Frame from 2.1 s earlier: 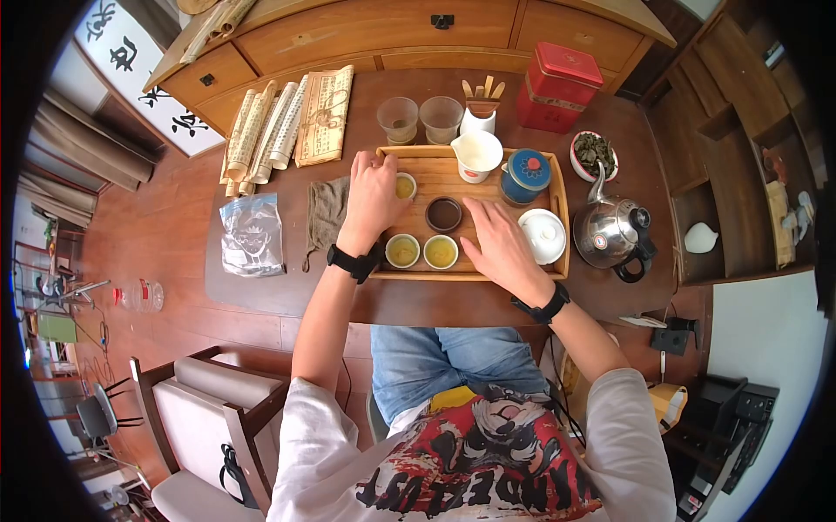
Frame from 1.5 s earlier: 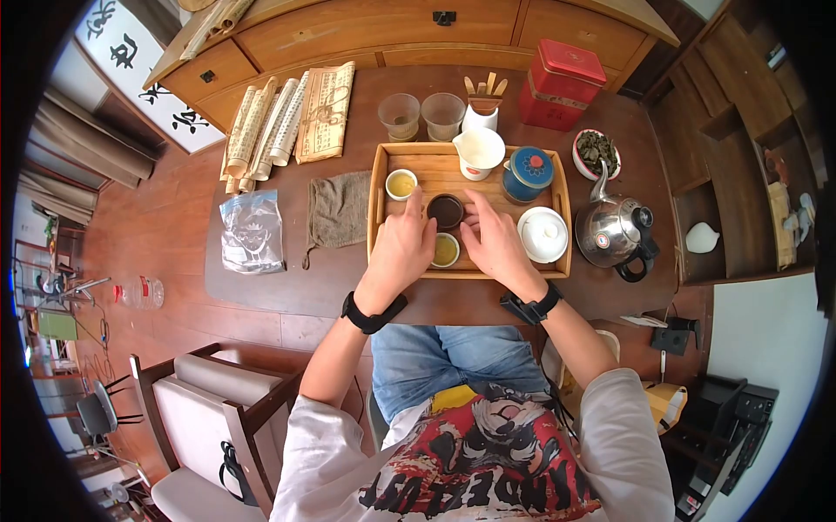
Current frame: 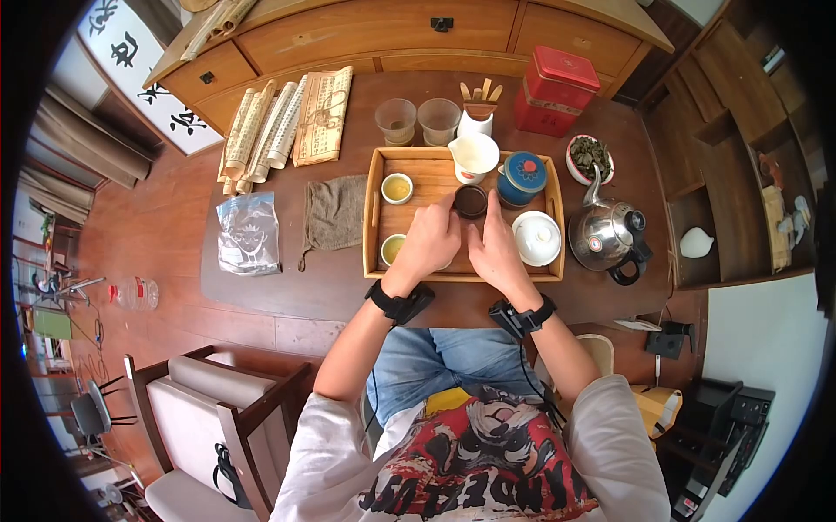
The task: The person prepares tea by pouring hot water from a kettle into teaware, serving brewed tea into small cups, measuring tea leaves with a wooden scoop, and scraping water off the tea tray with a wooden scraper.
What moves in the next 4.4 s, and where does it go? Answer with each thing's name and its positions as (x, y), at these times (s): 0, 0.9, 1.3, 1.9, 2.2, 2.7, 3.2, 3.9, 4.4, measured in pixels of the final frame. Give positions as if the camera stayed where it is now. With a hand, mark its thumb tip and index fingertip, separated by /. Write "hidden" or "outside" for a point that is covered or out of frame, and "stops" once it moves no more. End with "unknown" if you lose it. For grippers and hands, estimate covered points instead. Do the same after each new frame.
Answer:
small pale green teacup: hidden (447, 253) (475, 254) (482, 254) stops
left hand: (454, 214)/(454, 202) (434, 269)/(437, 215) (460, 268)/(468, 213) (444, 273)/(442, 218) (399, 271)/(384, 217) (400, 256)/(386, 204) (386, 245)/(375, 213) (429, 292)/(436, 280) (463, 303)/(469, 293)
right hand: (469, 229)/(493, 194) (466, 281)/(483, 235) (485, 286)/(507, 239) (497, 300)/(514, 249) (448, 287)/(451, 238) (423, 264)/(430, 223) (425, 242)/(418, 215) (424, 298)/(422, 296) (470, 312)/(466, 308)

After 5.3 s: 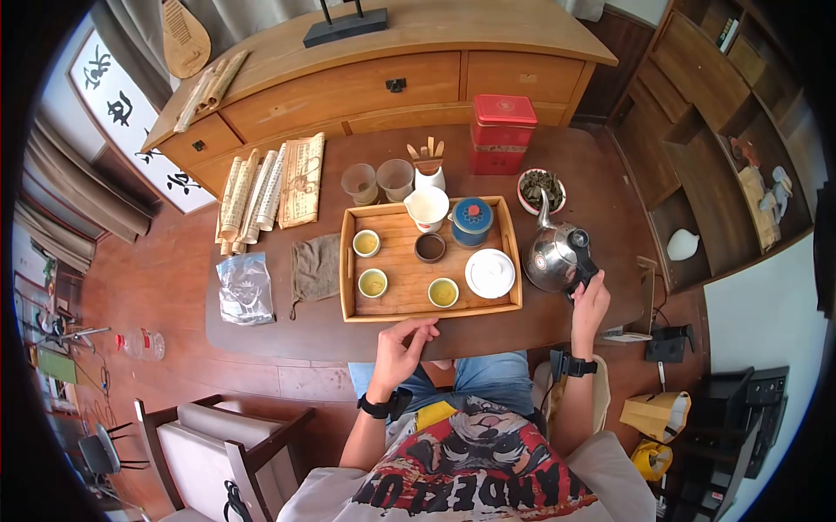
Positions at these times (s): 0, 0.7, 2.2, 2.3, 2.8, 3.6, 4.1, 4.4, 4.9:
white porcelain gaiwan lid: (491, 271) (491, 271) (491, 271) (491, 271) (492, 270) (473, 270) (494, 273) stops
left hand: (427, 329)/(433, 321) (356, 202)/(344, 166) (390, 196)/(387, 150) (388, 194)/(387, 151) (489, 280)/(486, 257) (470, 271)/(471, 258) (491, 281)/(498, 264) (493, 280)/(500, 265) (461, 288)/(461, 265)
right hand: (599, 271)/(575, 287) (605, 259)/(606, 251) (592, 260)/(595, 248) (593, 259)/(598, 248) (513, 266)/(520, 267) (522, 278)/(527, 280) (525, 279)/(530, 280) (521, 282)/(526, 282) (514, 283)/(520, 279)

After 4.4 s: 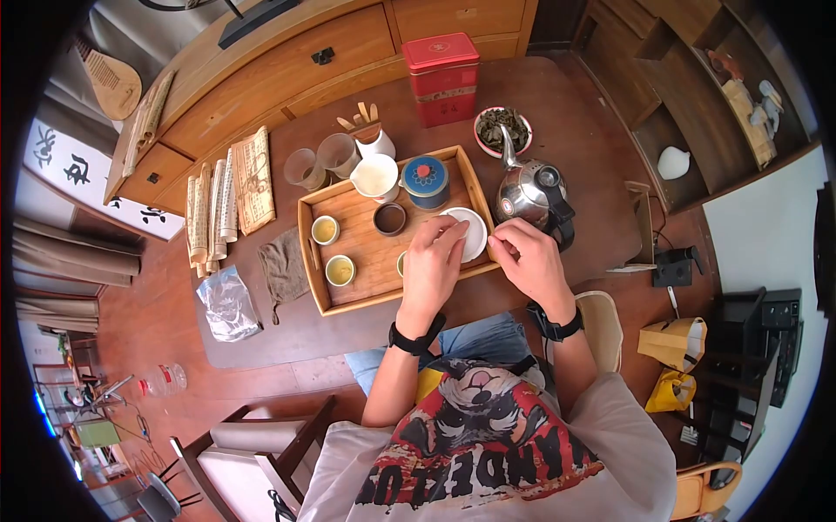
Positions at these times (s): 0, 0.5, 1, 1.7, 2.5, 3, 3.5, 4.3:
small pale green teacup: (340, 270) (340, 270) (340, 270) (340, 270) (340, 270) (340, 269) (340, 258) (358, 174)
left hand: (461, 243)/(465, 225) (427, 260)/(420, 235) (345, 283)/(318, 263) (349, 284)/(312, 255) (351, 283)/(317, 254) (353, 282)/(312, 251) (349, 269)/(311, 241) (360, 190)/(349, 150)
right hand: (493, 240)/(498, 239) (485, 243)/(490, 238) (446, 255)/(461, 255) (415, 269)/(416, 265) (436, 267)/(437, 263) (437, 268)/(438, 264) (439, 267)/(439, 263) (456, 270)/(459, 265)

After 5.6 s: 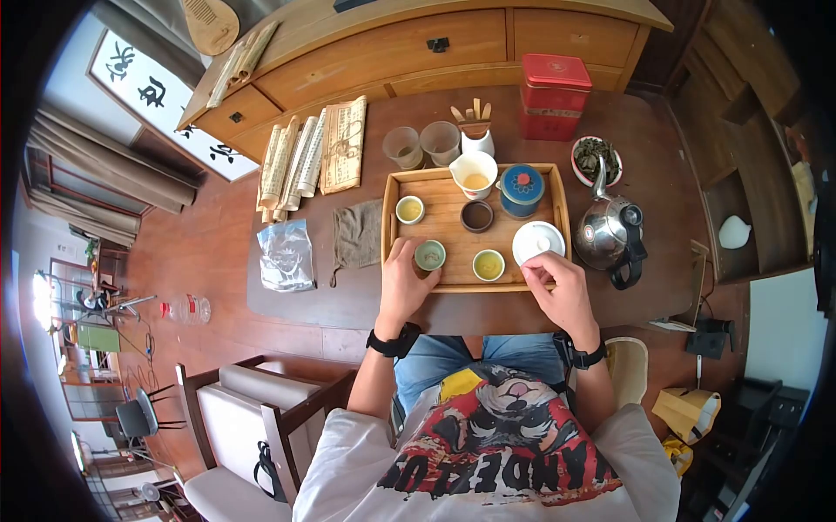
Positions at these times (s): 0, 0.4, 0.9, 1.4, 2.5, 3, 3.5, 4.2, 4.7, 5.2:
small pale green teacup: (410, 210) (410, 210) (413, 209) (450, 170) (444, 179) (412, 215) stops
small dark brown teacup: (477, 217) (477, 217) (477, 217) (477, 217) (477, 217) (477, 217) (476, 217) (457, 204) (459, 163) (454, 193)
left hand: (435, 268)/(424, 241) (411, 231)/(393, 194) (418, 226)/(409, 195) (449, 186)/(442, 154) (444, 196)/(441, 161) (418, 231)/(410, 199) (485, 236)/(461, 211) (475, 219)/(456, 193) (454, 175)/(457, 142) (471, 173)/(484, 153)
right hand: (527, 272)/(528, 267) (527, 274)/(528, 270) (535, 278)/(536, 274) (540, 279)/(542, 276) (563, 280)/(565, 277) (546, 279)/(547, 275) (551, 278)/(552, 273) (555, 280)/(558, 276) stops

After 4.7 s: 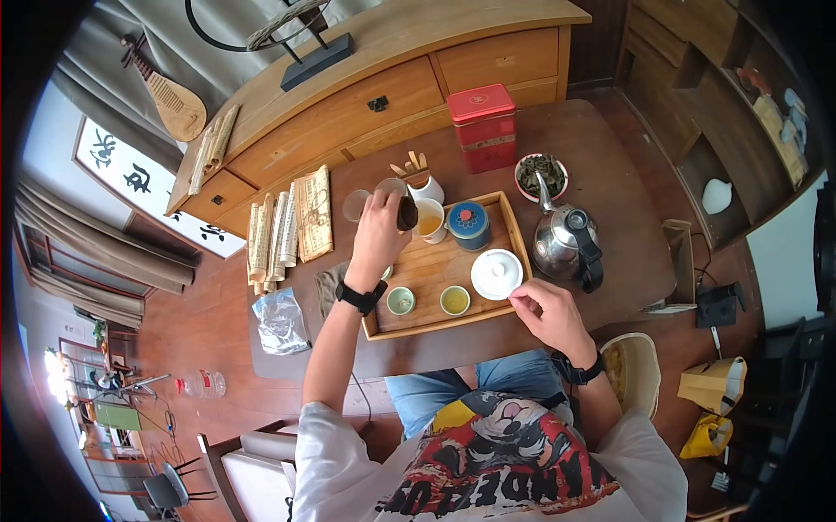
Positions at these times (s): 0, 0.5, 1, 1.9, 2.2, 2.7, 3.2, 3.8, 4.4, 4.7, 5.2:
small pale green teacup: (455, 300) (455, 300) (453, 300) (454, 298) (441, 288) (430, 271) (404, 225) (408, 238) (412, 251) (448, 284) (447, 288)
small dark brown teacup: (406, 214) (408, 241) (410, 266) stops
left hand: (405, 225)/(400, 195) (417, 220)/(424, 200) (418, 281)/(404, 253) (424, 307)/(419, 275) (442, 317)/(427, 277) (436, 292)/(416, 260) (414, 239)/(392, 212) (410, 222)/(425, 191) (420, 264)/(405, 237) (448, 297)/(440, 267) (445, 277)/(415, 243)
right hand: (514, 302)/(517, 299) (514, 304)/(517, 301) (463, 312)/(458, 299) (454, 315)/(447, 288) (440, 305)/(430, 262) (431, 290)/(426, 229) (465, 290)/(459, 253) (498, 306)/(493, 279) (496, 304)/(490, 280) (489, 303)/(481, 280) (500, 301)/(491, 278)

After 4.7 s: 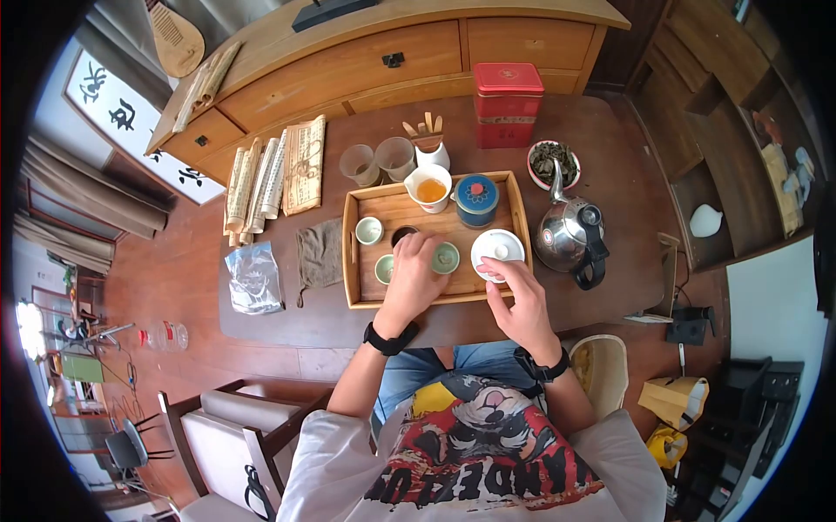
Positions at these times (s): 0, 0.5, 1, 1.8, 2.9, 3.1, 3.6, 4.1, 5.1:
white spouted tea pitcher: (430, 188) (430, 188) (431, 187) (397, 203) (403, 198) (402, 198) (381, 193) (333, 183) (330, 174)
left hand: (442, 272)/(439, 239) (442, 250)/(416, 210) (440, 199)/(411, 159) (399, 229)/(399, 171) (415, 214)/(374, 182) (416, 215)/(380, 195) (397, 207)/(364, 179) (354, 191)/(315, 172) (344, 188)/(331, 171)
right hand: (490, 285)/(487, 260) (502, 284)/(498, 259) (509, 291)/(506, 266) (496, 295)/(488, 273) stops

